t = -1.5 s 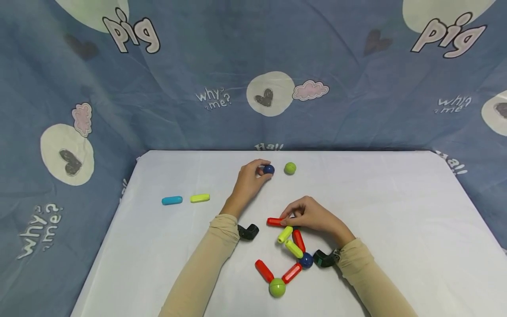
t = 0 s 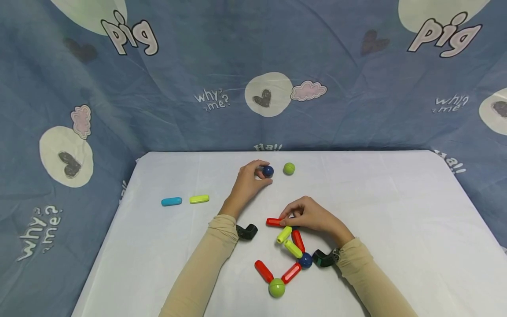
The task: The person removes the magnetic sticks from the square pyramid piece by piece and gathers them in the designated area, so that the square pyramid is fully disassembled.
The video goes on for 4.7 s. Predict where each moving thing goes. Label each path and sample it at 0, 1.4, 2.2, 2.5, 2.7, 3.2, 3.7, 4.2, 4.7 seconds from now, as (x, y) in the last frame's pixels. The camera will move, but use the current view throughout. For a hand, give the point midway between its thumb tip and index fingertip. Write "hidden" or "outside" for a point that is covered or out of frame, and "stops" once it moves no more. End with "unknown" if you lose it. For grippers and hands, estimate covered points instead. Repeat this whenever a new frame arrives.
red magnetic stick: (275, 223) (275, 222) (275, 223) (275, 223) (274, 224) (271, 226) (269, 225) (256, 220) (236, 196)
left hand: (263, 172) (267, 175) (263, 191) (264, 219) (265, 224) (266, 226) (264, 226) (252, 220) (231, 197)

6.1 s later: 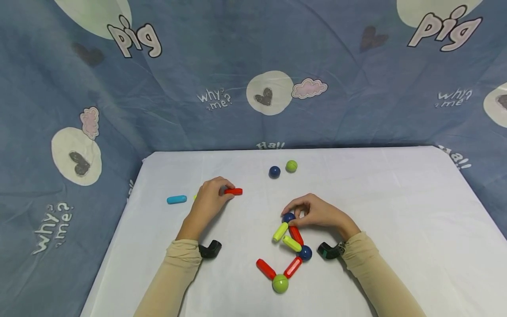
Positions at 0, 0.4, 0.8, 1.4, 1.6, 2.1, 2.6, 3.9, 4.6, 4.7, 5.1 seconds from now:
yellow magnetic stick: (280, 232) (280, 232) (280, 232) (278, 228) (273, 222) (271, 222) (272, 221) (213, 212) (179, 217) stops
left hand: (227, 191) (234, 190) (268, 219) (271, 229) (267, 224) (267, 223) (266, 223) (209, 213) (174, 220) stops

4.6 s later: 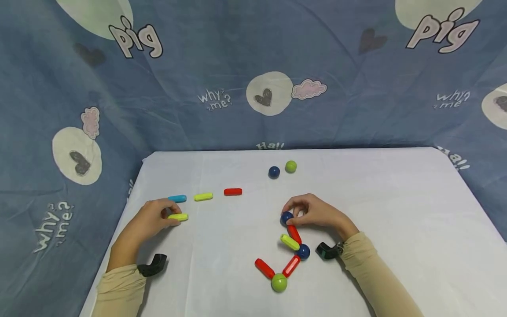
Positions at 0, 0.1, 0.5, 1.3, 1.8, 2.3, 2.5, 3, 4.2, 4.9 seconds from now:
dark blue magnetic ball: (287, 217) (287, 218) (287, 218) (282, 218) (280, 217) (280, 217) (277, 215) (275, 215) (280, 197) (288, 189)
red magnetic stick: (294, 234) (294, 234) (294, 234) (292, 233) (289, 232) (288, 231) (287, 228) (288, 226) stops
dark blue magnetic ball: (303, 252) (303, 252) (303, 252) (301, 250) (300, 248) (300, 248) (299, 243) (303, 238) stops
red magnetic stick: (291, 267) (291, 267) (291, 267) (291, 265) (289, 264) (289, 265) (291, 260) (298, 256) stops
green magnetic ball: (279, 283) (279, 283) (279, 283) (279, 282) (279, 283) (279, 282) (283, 279) (294, 276) stops
red magnetic stick: (265, 269) (265, 269) (265, 269) (264, 270) (263, 271) (263, 270) (265, 269) (275, 272) stops
left hand: (174, 220) (174, 220) (171, 220) (185, 208) (254, 222) (275, 218) (272, 217) (272, 216) (276, 196) (283, 188)

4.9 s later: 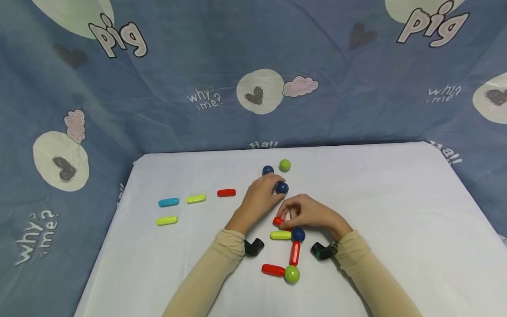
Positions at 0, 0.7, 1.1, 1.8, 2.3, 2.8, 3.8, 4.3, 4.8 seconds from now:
red magnetic stick: (282, 224) (282, 224) (281, 224) (280, 225) (278, 223) (268, 220) (197, 214) stops
left hand: (277, 187) (275, 186) (274, 188) (268, 224) (269, 223) (259, 220) (189, 216) stops

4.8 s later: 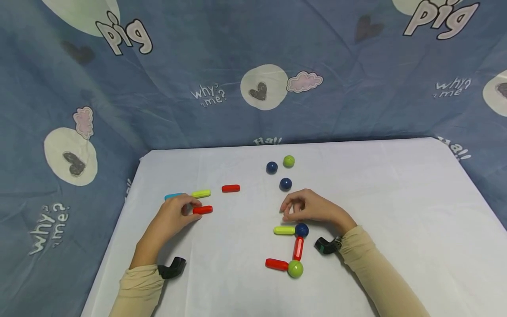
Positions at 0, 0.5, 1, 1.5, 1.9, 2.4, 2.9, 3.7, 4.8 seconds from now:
yellow magnetic stick: (284, 231) (284, 231) (274, 233) (265, 238) stops
dark blue magnetic ball: (302, 230) (300, 230) (291, 229) (281, 232) stops
red magnetic stick: (299, 248) (299, 248) (292, 247) (283, 252) (282, 252) stops
green magnetic ball: (295, 269) (295, 269) (295, 268) (287, 273) (284, 273) (282, 274) stops
red magnetic stick: (276, 264) (276, 264) (276, 269) (268, 277) (265, 276) (264, 276) (263, 276) stops
left hand: (194, 211) (196, 205) (240, 225) (257, 241) stops
right hand: (276, 216) (291, 227) (284, 229) (275, 233) stops

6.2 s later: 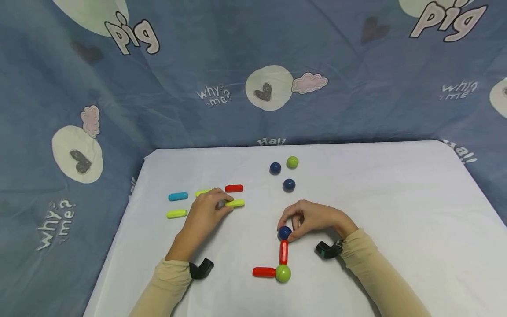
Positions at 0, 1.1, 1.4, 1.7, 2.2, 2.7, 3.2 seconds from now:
dark blue magnetic ball: (284, 233) (284, 232) (283, 232) (267, 231) (260, 228) stops
red magnetic stick: (284, 252) (284, 252) (283, 250) (274, 247) (275, 239) (275, 233) (274, 230)
green magnetic ball: (283, 273) (283, 273) (283, 271) (282, 266) (290, 249) (292, 234) (290, 229)
red magnetic stick: (264, 272) (265, 272) (264, 271) (266, 276) (282, 267) (293, 254) (294, 249)
left hand: (226, 205) (227, 203) (245, 216) (263, 231) (257, 229) (255, 232) (254, 231)

